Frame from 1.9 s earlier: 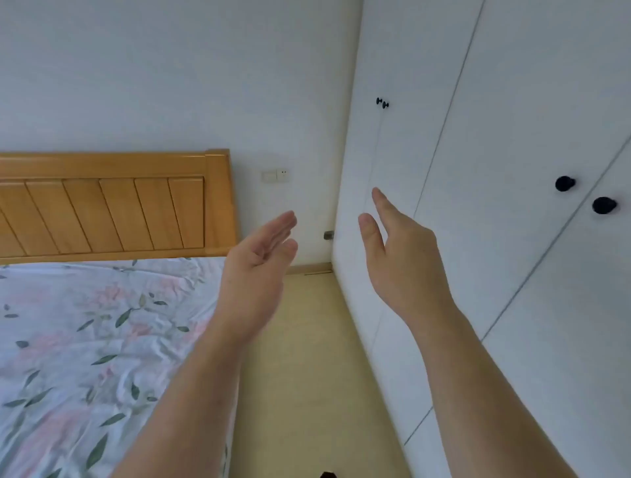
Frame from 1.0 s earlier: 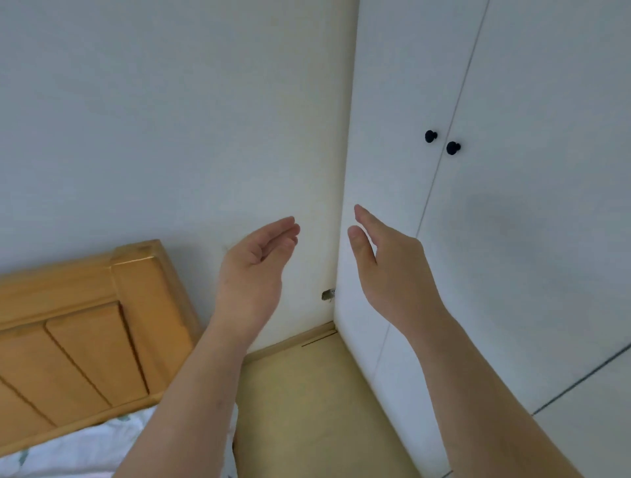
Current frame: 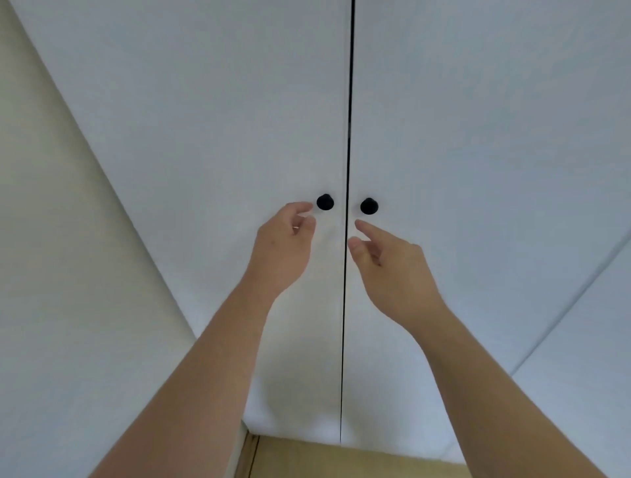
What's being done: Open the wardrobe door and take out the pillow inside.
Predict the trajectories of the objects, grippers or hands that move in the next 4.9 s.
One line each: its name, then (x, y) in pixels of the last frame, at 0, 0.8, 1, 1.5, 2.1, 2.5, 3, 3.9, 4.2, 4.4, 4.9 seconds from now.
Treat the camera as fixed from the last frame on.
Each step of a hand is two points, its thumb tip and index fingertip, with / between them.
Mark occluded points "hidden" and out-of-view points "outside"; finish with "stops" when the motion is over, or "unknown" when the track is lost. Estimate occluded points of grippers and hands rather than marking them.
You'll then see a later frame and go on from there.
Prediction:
white wardrobe door with black knob: (227, 168) (216, 175) (212, 210) (158, 278) (26, 282) (12, 269) stops
white wardrobe door with black knob: (463, 187) (463, 187) (463, 187) (463, 187) (463, 187) (463, 187) (473, 176) (486, 236) (609, 316) outside outside
left hand: (308, 217)/(314, 206) (316, 240)/(324, 216) (292, 263)/(294, 252) (86, 361)/(115, 364) outside outside (256, 226)/(271, 228) (395, 260)/(417, 273) (527, 378)/(550, 367) outside outside
right hand: (357, 236)/(355, 219) (363, 259)/(364, 253) (323, 256)/(319, 269) (111, 370)/(119, 359) outside outside (346, 215)/(355, 191) (423, 293)/(406, 302) (604, 441)/(582, 453) outside outside

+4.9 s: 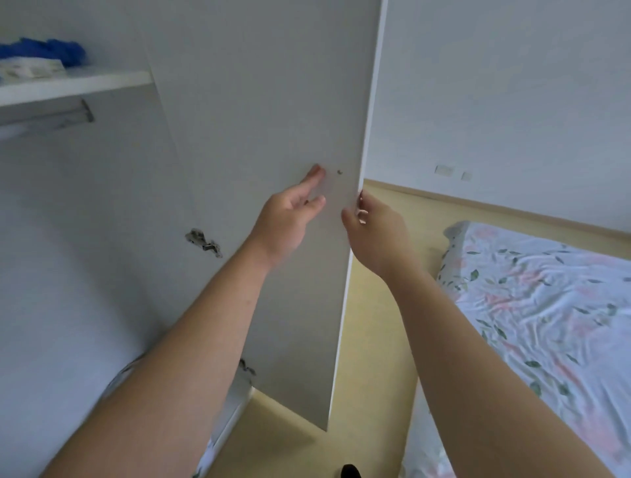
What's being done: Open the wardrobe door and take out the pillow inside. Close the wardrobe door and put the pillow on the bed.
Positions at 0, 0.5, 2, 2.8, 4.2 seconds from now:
white wardrobe door with black knob: (276, 168) (312, 365) stops
floral pillow: (128, 373) (128, 373) (144, 427) (142, 430) (162, 420)
left hand: (320, 199)/(318, 175) (219, 313)/(230, 309) (161, 475)/(151, 465) (160, 470)/(111, 468) (142, 377)/(142, 386)
right hand: (348, 207)/(345, 207) (253, 310)/(262, 325) (183, 435)/(176, 438) (104, 403)/(114, 411) (189, 385)/(174, 383)

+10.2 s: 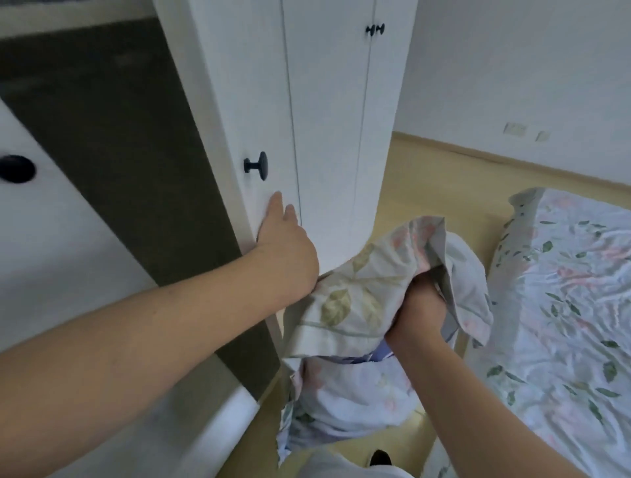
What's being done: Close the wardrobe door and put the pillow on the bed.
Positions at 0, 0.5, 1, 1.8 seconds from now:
white wardrobe door with black knob: hidden (194, 141) (180, 136) (204, 165)
floral pillow: hidden (298, 307) (298, 299) (446, 285)

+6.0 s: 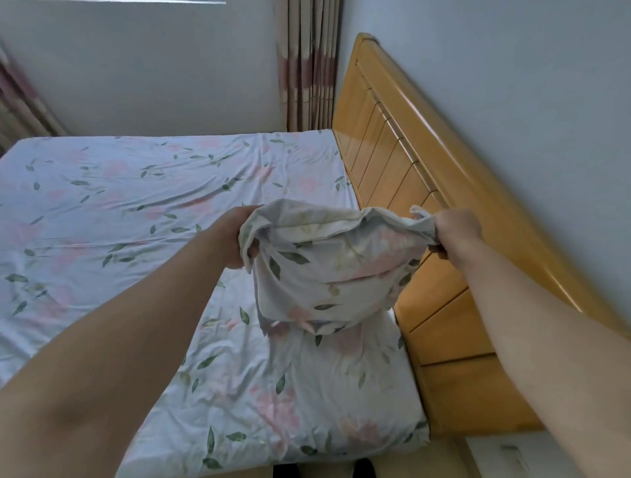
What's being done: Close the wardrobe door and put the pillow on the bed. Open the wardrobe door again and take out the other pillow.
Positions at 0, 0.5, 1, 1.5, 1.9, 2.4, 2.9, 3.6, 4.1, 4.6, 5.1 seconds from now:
floral pillow: hidden (328, 280) (336, 315) (335, 174) (338, 232) (337, 277) (346, 301) (342, 312) (348, 338) stops

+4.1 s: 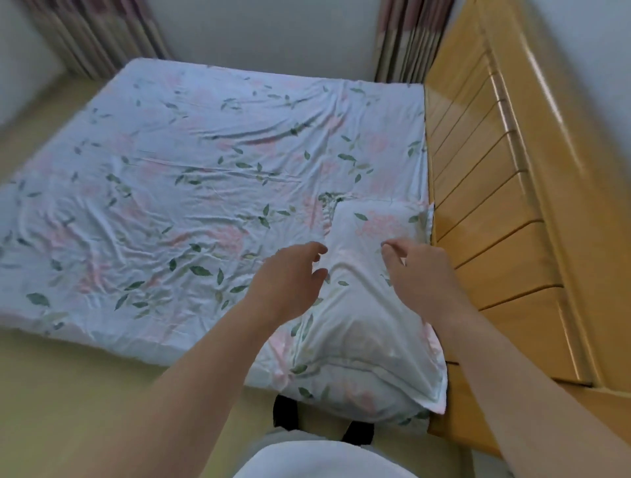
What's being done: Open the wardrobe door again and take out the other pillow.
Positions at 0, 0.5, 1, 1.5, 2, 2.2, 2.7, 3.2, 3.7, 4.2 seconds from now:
left hand: (323, 266)/(324, 245) (122, 335)/(113, 295) outside unknown
right hand: (388, 242)/(381, 248) (166, 274)/(170, 275) outside unknown

